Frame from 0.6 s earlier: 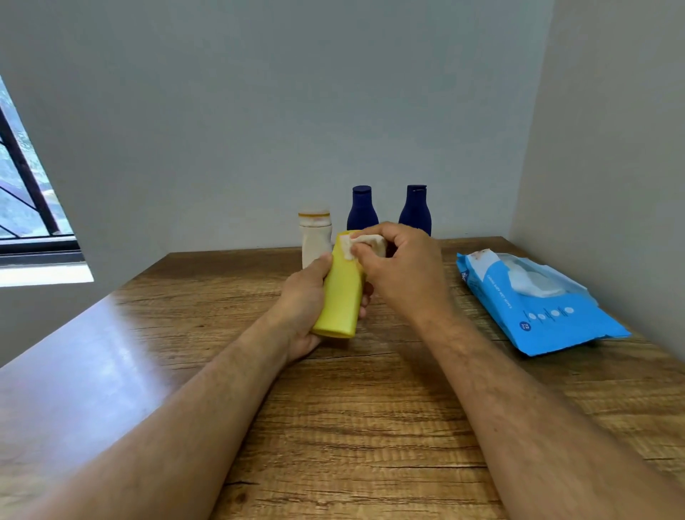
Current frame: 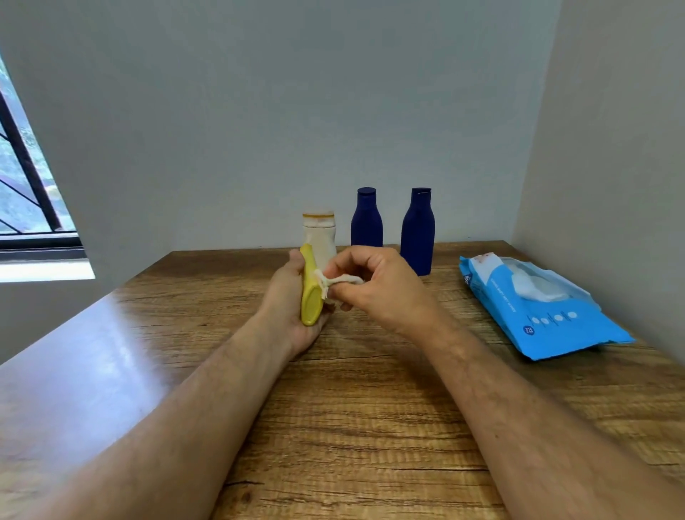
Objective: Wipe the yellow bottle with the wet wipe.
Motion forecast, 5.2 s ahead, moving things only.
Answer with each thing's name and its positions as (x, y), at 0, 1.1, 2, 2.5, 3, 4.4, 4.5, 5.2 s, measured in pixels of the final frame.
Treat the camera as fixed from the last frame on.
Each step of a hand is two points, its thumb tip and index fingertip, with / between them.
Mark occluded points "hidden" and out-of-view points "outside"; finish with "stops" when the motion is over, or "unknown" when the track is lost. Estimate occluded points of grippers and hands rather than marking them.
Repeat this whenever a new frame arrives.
yellow lotion bottle: (310, 284) (333, 264) (326, 274) (332, 278) (331, 271) (285, 256) (286, 255) (268, 240)
crumpled white wet wipe: (331, 282) (377, 222) (353, 262) (361, 250) (350, 250) (355, 272) (355, 274) (352, 277)
left hand: (293, 251)/(330, 264) (347, 284)/(350, 240) (324, 296)/(344, 250) (326, 298)/(348, 251) (329, 285)/(333, 245) (301, 243)/(269, 230) (303, 246)/(266, 231) (286, 257)/(251, 250)
right hand: (323, 290)/(322, 277) (381, 218)/(378, 203) (360, 254)/(344, 249) (369, 244)/(356, 234) (355, 248)/(349, 238) (359, 265)/(352, 259) (358, 269)/(352, 263) (357, 273)/(350, 266)

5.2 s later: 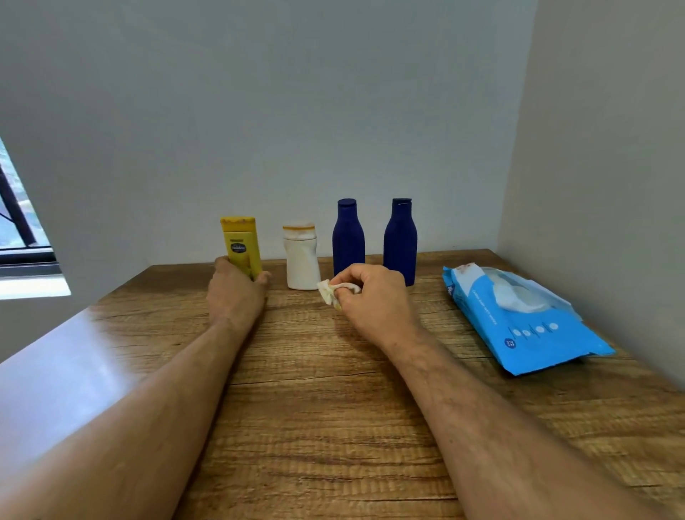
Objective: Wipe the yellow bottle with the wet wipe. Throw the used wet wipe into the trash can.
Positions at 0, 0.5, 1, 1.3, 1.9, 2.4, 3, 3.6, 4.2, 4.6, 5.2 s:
crumpled white wet wipe: (332, 291) (331, 290) (331, 290) (331, 290) (333, 289) (335, 289) (336, 294) (293, 295) outside outside outside
left hand: (266, 270)/(230, 264) (270, 273)/(235, 272) (276, 280)/(233, 274) (275, 285)/(232, 276) (276, 286)/(227, 275) (276, 287)/(226, 274) (265, 307)/(222, 284) (163, 332)/(165, 306) outside outside outside
right hand: (337, 287)/(329, 280) (335, 285)/(328, 278) (336, 285)/(330, 278) (337, 285)/(329, 278) (339, 284)/(332, 276) (341, 284)/(335, 276) (341, 289)/(334, 281) (300, 286)/(291, 278) outside outside outside

